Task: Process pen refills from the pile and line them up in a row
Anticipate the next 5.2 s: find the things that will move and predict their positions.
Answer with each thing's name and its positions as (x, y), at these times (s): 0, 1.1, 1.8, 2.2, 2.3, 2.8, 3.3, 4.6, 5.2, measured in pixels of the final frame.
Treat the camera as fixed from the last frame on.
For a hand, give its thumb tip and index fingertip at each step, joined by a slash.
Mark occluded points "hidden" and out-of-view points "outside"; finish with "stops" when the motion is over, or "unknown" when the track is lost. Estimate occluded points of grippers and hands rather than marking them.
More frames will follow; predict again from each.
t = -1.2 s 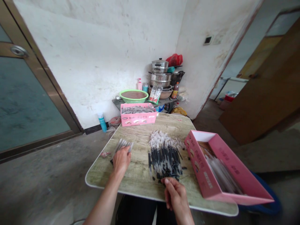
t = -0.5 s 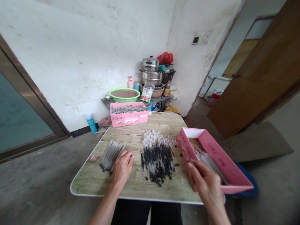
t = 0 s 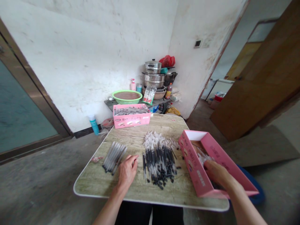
black pen refill: hidden hidden hidden hidden hidden (153, 169) (155, 171) (156, 163) hidden
left hand: (136, 160)/(140, 157) (141, 158)/(142, 160) (135, 153)/(137, 154) (139, 156)/(141, 156) (141, 157)/(143, 158) (141, 158)/(143, 160) (142, 158)/(144, 160) (139, 158)/(142, 160) (148, 161)/(149, 161)
right hand: (204, 169)/(204, 170) (158, 168)/(157, 170) (158, 181)/(159, 187) (158, 184)/(158, 190) (158, 182)/(157, 187) (158, 172)/(159, 177) (162, 174)/(162, 182) (164, 162)/(165, 163) (167, 173)/(162, 172)

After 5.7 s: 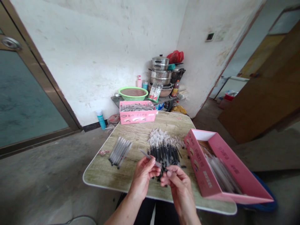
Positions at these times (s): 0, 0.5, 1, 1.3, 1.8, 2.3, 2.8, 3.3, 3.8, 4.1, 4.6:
translucent pen barrel: (151, 159) (151, 159) (150, 158) (150, 158) (150, 159) (151, 159) (150, 158) (150, 158) (151, 157) (143, 154) (146, 156)
left hand: (155, 160)/(155, 159) (156, 161)/(155, 160) (156, 161)/(156, 160) (157, 161)/(156, 160) (156, 161)/(156, 160) (158, 161)/(157, 161) (156, 161)/(156, 160) (157, 161)/(156, 160) (157, 160)/(157, 160) (149, 154)/(148, 155) (150, 157)/(150, 157)
right hand: (169, 172)/(168, 170) (164, 170)/(165, 170) (164, 170)/(165, 171) (164, 169)/(163, 174) (164, 169)/(162, 173) (166, 168)/(163, 178) (165, 169)/(163, 173) (165, 169)/(162, 176) (163, 169)/(162, 177) (173, 157)/(171, 161) (178, 146)/(178, 147)

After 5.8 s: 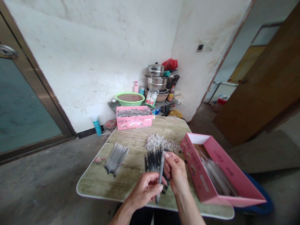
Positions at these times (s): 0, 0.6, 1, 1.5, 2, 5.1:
translucent pen barrel: (160, 177) (161, 170) (152, 169) (151, 172) (151, 171) (122, 162)
left hand: (163, 186)/(165, 186) (160, 178)/(160, 185) (146, 154)/(155, 154) (147, 159)/(153, 161) (147, 159)/(154, 158) (140, 160)/(142, 152)
right hand: (167, 154)/(168, 161) (160, 169)/(158, 177) (154, 178)/(153, 188) (153, 180)/(149, 179) (152, 177)/(148, 183) (164, 177)/(162, 170)

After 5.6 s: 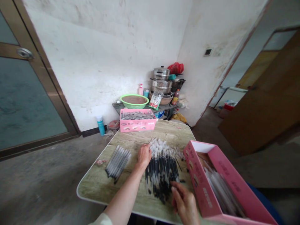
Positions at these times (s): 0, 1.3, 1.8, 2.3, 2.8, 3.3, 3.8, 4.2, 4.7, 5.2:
translucent pen barrel: hidden hidden (215, 162) (159, 170) (141, 165) (144, 168) (139, 165) (137, 165) stops
left hand: (150, 150)/(152, 149) (150, 166)/(152, 165) (148, 163)/(148, 162) (153, 167)/(155, 165) (144, 166)/(146, 167) (146, 168)/(149, 169) (141, 164)/(145, 165) (140, 164)/(143, 165) stops
right hand: (173, 187)/(169, 184) (212, 183)/(213, 187) (215, 175)/(215, 175) (163, 183)/(161, 187) (160, 198)/(156, 193) (160, 191)/(160, 192) (161, 189)/(158, 188) (150, 195)/(148, 198) (153, 191)/(151, 192) (155, 191)/(153, 192)

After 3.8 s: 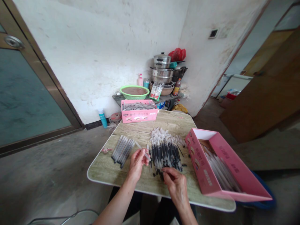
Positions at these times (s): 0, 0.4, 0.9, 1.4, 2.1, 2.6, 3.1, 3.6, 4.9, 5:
translucent pen barrel: (143, 152) (141, 151) (141, 151) (140, 151) (139, 146) (143, 151) (147, 153) (154, 157) stops
left hand: (145, 151)/(149, 152) (144, 151)/(146, 151) (144, 151)/(146, 151) (142, 150)/(145, 150) (140, 143)/(143, 143) (144, 146)/(147, 149) (149, 151)/(152, 153) (154, 153)/(157, 156) (159, 156)/(159, 157) (160, 157)/(160, 158)
right hand: (164, 172)/(161, 171) (154, 177)/(153, 180) (157, 174)/(155, 175) (159, 174)/(157, 175) (164, 182)/(162, 186) (163, 180)/(160, 182) (165, 163)/(164, 167) (161, 168)/(162, 169) (166, 172)/(168, 171) (166, 172)/(168, 172)

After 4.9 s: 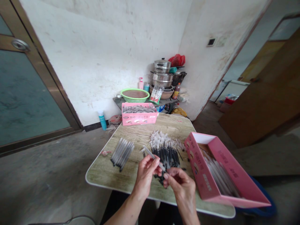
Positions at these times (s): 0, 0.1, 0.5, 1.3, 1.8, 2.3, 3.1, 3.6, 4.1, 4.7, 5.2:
translucent pen barrel: (155, 159) (155, 159) (155, 160) (154, 159) (154, 160) (154, 160) (154, 160) (154, 160) (165, 161) (163, 163) (153, 165)
right hand: (166, 175)/(168, 175) (165, 175)/(168, 175) (166, 176)/(167, 173) (169, 171)/(167, 168) (169, 170)/(165, 175) (167, 172)/(165, 175) (169, 169)/(164, 178) (166, 171)/(164, 180) (170, 171)/(167, 179) (169, 175)/(167, 181) (159, 179)/(156, 182)

